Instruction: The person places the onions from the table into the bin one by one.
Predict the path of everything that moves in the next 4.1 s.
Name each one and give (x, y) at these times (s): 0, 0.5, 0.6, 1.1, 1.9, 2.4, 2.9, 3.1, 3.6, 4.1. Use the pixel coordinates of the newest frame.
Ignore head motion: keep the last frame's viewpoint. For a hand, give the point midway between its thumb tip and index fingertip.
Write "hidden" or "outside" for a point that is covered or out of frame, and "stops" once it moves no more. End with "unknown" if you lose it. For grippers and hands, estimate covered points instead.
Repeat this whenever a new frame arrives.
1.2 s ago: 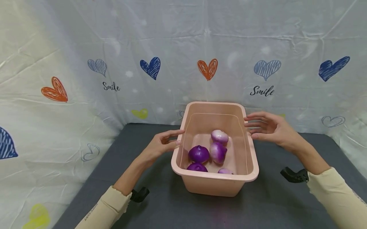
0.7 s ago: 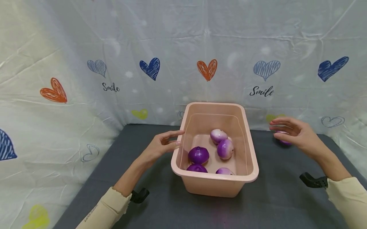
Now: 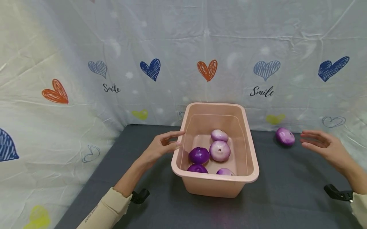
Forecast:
purple onion: (285, 137) (285, 137) (285, 137) (285, 136) (289, 136) (296, 138) (299, 134) (298, 132) (288, 125) (271, 122)
right hand: (286, 137) (287, 138) (285, 137) (274, 133) (274, 134) (282, 134) (284, 130) (283, 127) (274, 121) (258, 119)

